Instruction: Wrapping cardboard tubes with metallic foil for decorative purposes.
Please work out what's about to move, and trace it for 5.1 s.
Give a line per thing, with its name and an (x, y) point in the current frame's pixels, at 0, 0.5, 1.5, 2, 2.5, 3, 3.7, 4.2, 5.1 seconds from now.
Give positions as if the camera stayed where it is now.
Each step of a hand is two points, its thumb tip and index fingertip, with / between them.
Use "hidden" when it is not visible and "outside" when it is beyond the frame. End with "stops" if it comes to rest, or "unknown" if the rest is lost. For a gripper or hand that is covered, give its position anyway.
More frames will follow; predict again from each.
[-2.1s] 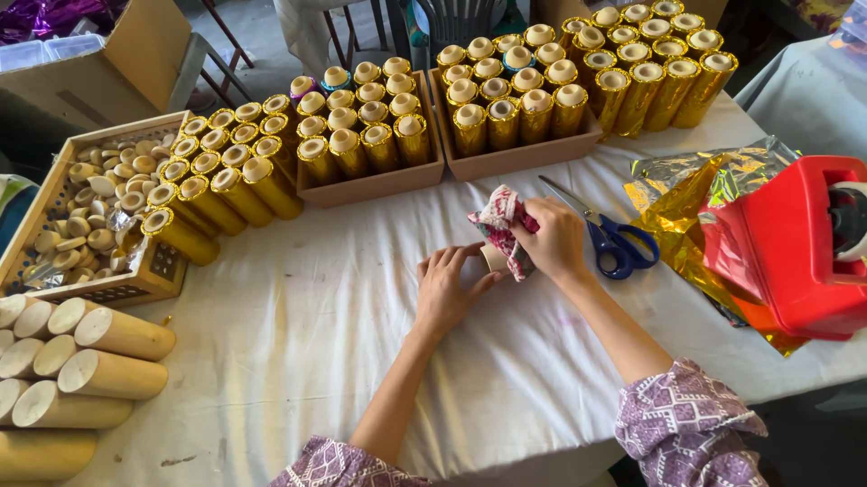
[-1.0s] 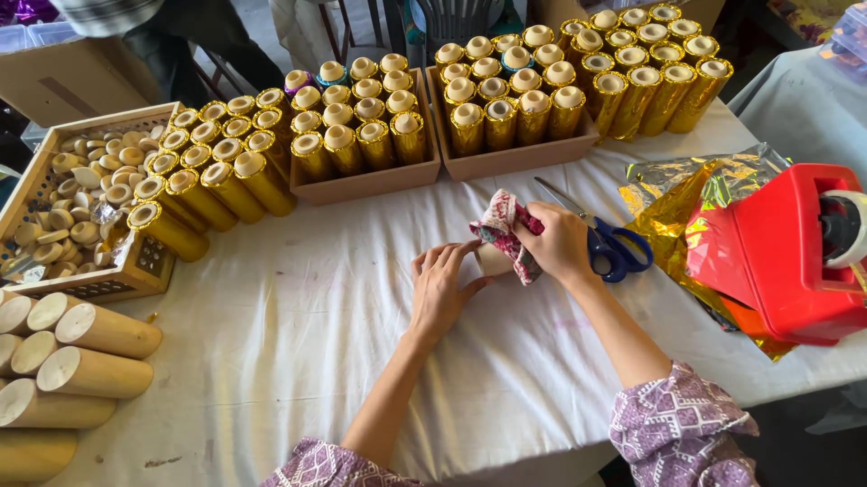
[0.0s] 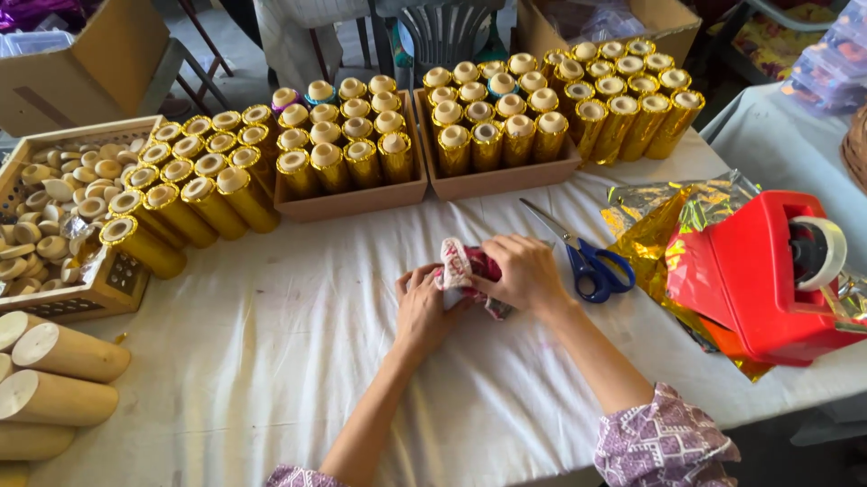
pink and white patterned cloth: (469, 271) (498, 245) (490, 257) (462, 268) (474, 253) (462, 268) (491, 253) (450, 272) (460, 275)
right hand: (460, 283)/(486, 251) (497, 241)/(518, 246) (485, 257)/(508, 253) (470, 276)/(479, 254) (478, 259)/(493, 242) (456, 282)/(481, 254) (492, 248)/(506, 246) (449, 290)/(462, 254) (452, 292)/(474, 250)

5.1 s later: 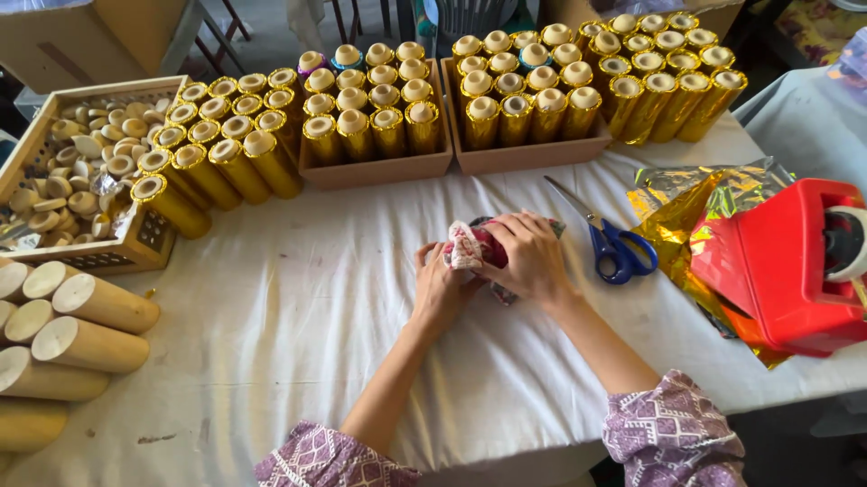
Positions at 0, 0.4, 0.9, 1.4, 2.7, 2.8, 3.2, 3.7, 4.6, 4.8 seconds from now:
pink and white patterned cloth: (475, 250) (494, 246) (506, 227) (492, 239) (513, 218) (512, 217) (492, 242) (500, 230) (497, 235) (502, 229)
left hand: (484, 278)/(476, 252) (491, 279)/(474, 244) (489, 276)/(476, 241) (487, 270)/(471, 236) (492, 273)/(475, 252) (493, 273)/(475, 253) (486, 272)/(462, 236) (491, 272)/(469, 247) (485, 278)/(471, 240) (489, 271)/(474, 240)
right hand: (467, 267)/(491, 226) (484, 250)/(509, 232) (507, 233)/(526, 222) (483, 242)/(511, 222) (509, 212)/(524, 211) (509, 215)/(526, 215) (480, 256)/(502, 224) (503, 232)/(515, 221) (489, 232)/(506, 220) (497, 221)/(511, 219)

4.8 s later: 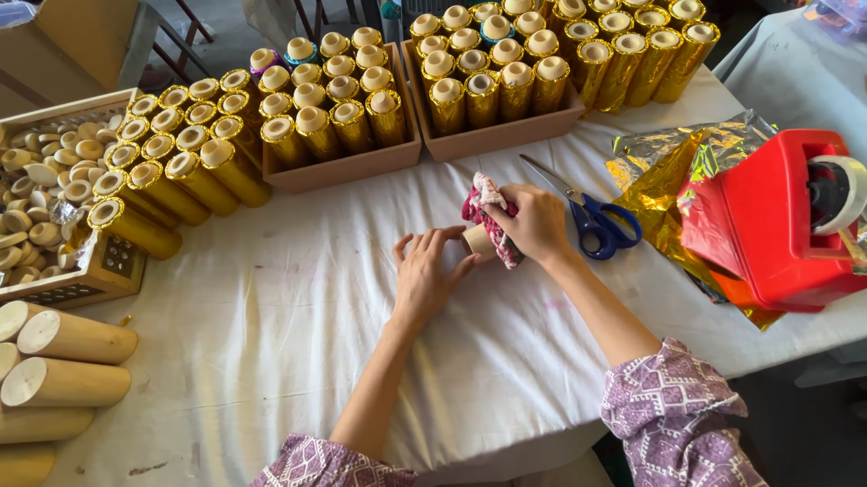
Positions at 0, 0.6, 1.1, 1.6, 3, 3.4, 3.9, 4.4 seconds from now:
plain cardboard tube: (482, 239) (480, 242) (478, 245) hidden (491, 225) (472, 238) (468, 245) (469, 221)
pink and white patterned cloth: (490, 212) (469, 236) (485, 223) (478, 231) (537, 178) (503, 195) (486, 204) (516, 197)
left hand: (480, 258)/(462, 227) (477, 264)/(455, 236) (482, 266)/(465, 228) (480, 267)/(461, 239) (492, 262)/(467, 229) (482, 256)/(451, 214) (480, 260)/(463, 219) (474, 253)/(447, 215)
right hand: (485, 205)/(499, 201) (460, 253)/(480, 220) (481, 218)/(493, 211) (469, 237)/(487, 209) (521, 168)/(523, 182) (500, 187)/(502, 193) (467, 232)/(484, 216) (477, 213)/(495, 191)

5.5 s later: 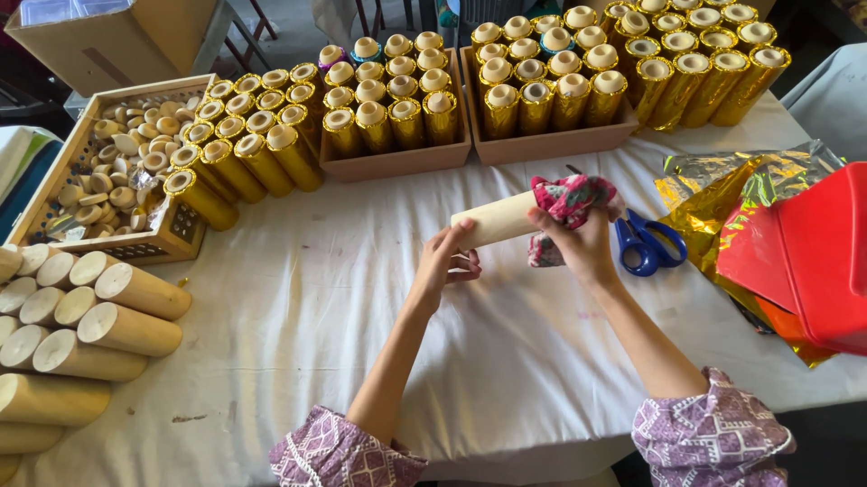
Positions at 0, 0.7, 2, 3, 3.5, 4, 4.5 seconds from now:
plain cardboard tube: (499, 219) (510, 245) (507, 253) (516, 253) (528, 256) (508, 256) (511, 258)
pink and white patterned cloth: (568, 207) (527, 212) (516, 231) (530, 227) (554, 212) (519, 232) (523, 232)
left hand: (465, 222)/(475, 239) (507, 266)/(492, 235) (513, 269)/(496, 232) (517, 273)/(500, 235) (524, 277)/(500, 246) (510, 271)/(492, 231) (513, 272)/(495, 233)
right hand: (532, 215)/(542, 203) (503, 254)/(514, 227) (499, 240)/(520, 214) (512, 236)/(532, 211) (535, 204)/(550, 198) (502, 247)/(525, 217) (505, 256)/(529, 218)

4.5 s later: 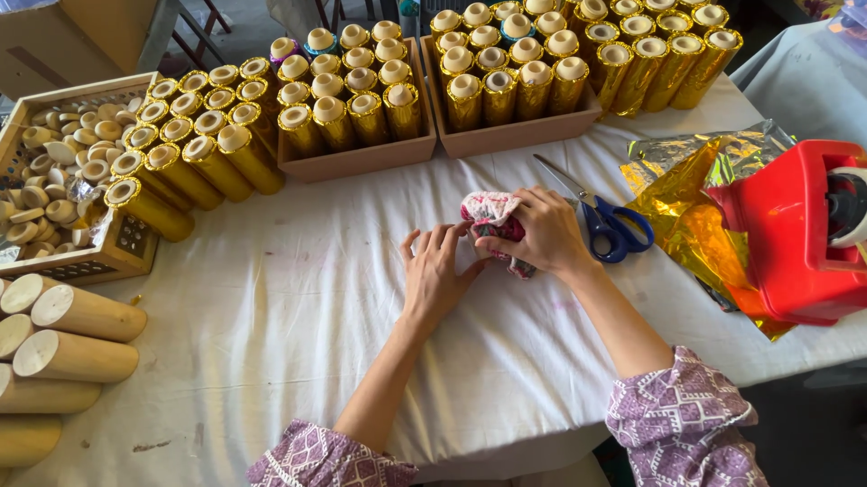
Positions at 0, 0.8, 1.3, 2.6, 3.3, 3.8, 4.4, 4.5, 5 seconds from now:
plain cardboard tube: (484, 249) (484, 241) (491, 239) hidden (495, 244) (483, 212) (473, 212) (467, 219) (470, 226)
pink and white patterned cloth: (494, 222) (494, 225) (509, 199) (472, 241) (515, 194) (545, 178) (528, 200) (515, 207) (521, 205)
left hand: (486, 263)/(467, 224) (491, 261)/(466, 224) (492, 263)/(472, 225) (480, 264)/(449, 221) (496, 270)/(470, 227) (484, 241)/(457, 210) (452, 223)/(450, 225) (436, 220)/(452, 231) (451, 230)/(455, 235)
right hand: (478, 247)/(499, 207) (478, 233)/(498, 209) (498, 203)/(509, 197) (468, 250)/(488, 221) (511, 178)/(512, 176) (549, 171)/(548, 182) (505, 193)/(516, 190) (491, 204)/(504, 192) (506, 198)/(519, 188)

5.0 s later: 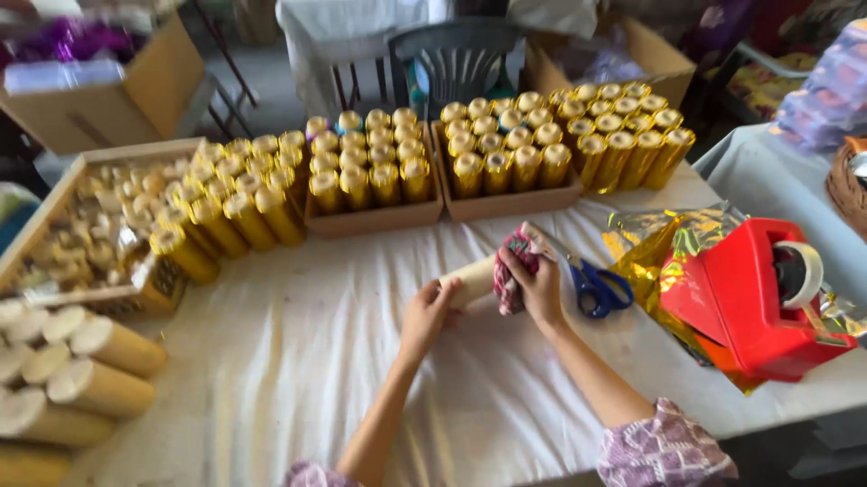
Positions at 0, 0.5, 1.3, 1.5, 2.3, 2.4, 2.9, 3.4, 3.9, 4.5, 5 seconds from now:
plain cardboard tube: (473, 281) (482, 292) (499, 309) (481, 303) stops
pink and white patterned cloth: (518, 262) (467, 291) (517, 263) (496, 273) (507, 267) (494, 275) (503, 279) (502, 277) (494, 281) (483, 283) (500, 281)
left hand: (456, 285)/(459, 291) (478, 318)/(449, 262) (493, 331)/(475, 304) (481, 324)/(468, 288) (487, 321)/(470, 297) (486, 322)/(469, 293) (488, 323)/(473, 289) (489, 327)/(451, 272) (484, 324)/(465, 276) (483, 320)/(465, 290) (492, 315)/(472, 289)
right hand: (504, 256)/(515, 248) (464, 304)/(471, 279) (506, 247)/(515, 244) (486, 282)/(499, 268) (494, 257)/(505, 253) (481, 277)/(496, 264) (492, 263)/(507, 265) (488, 265)/(496, 258) (476, 278)/(491, 265) (473, 289)/(490, 268) (482, 273)/(496, 261)

